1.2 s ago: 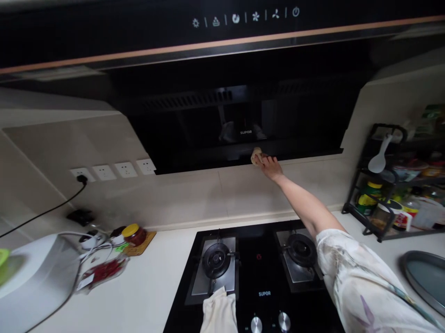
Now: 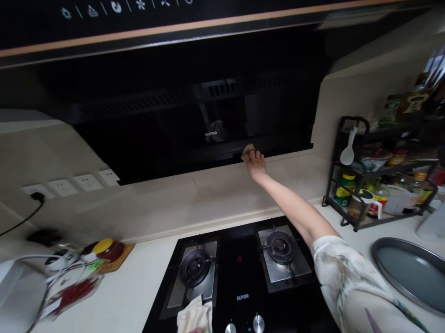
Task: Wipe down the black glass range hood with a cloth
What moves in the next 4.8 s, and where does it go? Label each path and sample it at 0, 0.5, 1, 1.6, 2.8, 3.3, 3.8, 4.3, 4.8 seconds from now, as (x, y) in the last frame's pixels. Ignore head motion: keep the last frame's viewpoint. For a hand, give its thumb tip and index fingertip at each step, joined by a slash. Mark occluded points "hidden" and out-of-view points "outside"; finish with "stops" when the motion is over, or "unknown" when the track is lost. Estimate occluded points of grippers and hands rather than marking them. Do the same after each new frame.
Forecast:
small beige wiping cloth: (248, 152) (221, 158) (237, 156) (277, 149) (212, 164) (274, 150) (279, 165) (301, 189) (298, 226)
long black grease tray: (214, 165) (214, 165) (214, 165) (214, 165) (214, 165) (215, 165) (218, 172) (198, 205) (199, 232)
right hand: (249, 159)/(247, 156) (215, 168)/(217, 158) (238, 160)/(239, 158) (276, 154)/(277, 150) (217, 168)/(213, 164) (274, 155)/(275, 152) (280, 168)/(279, 161) (300, 196)/(298, 190) (295, 228)/(294, 224)

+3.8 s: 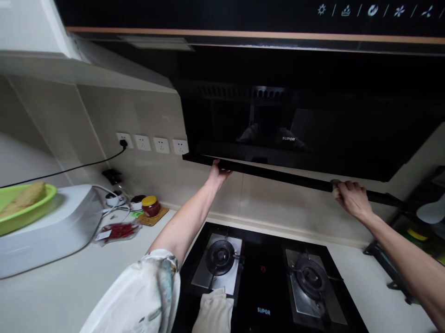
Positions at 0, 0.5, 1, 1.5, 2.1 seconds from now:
small beige wiping cloth: (337, 191) (357, 227) (341, 264) (321, 265) (223, 234)
long black grease tray: (286, 178) (263, 203) (256, 229) (260, 247) (271, 251)
left hand: (220, 157)/(221, 158) (210, 173)/(215, 185) (212, 194)/(213, 202) (211, 206)/(215, 214) (212, 215)/(222, 219)
right hand: (338, 195)/(337, 186) (355, 234)/(352, 226) (338, 266)/(334, 259) (317, 261)/(317, 262) (223, 226)/(226, 226)

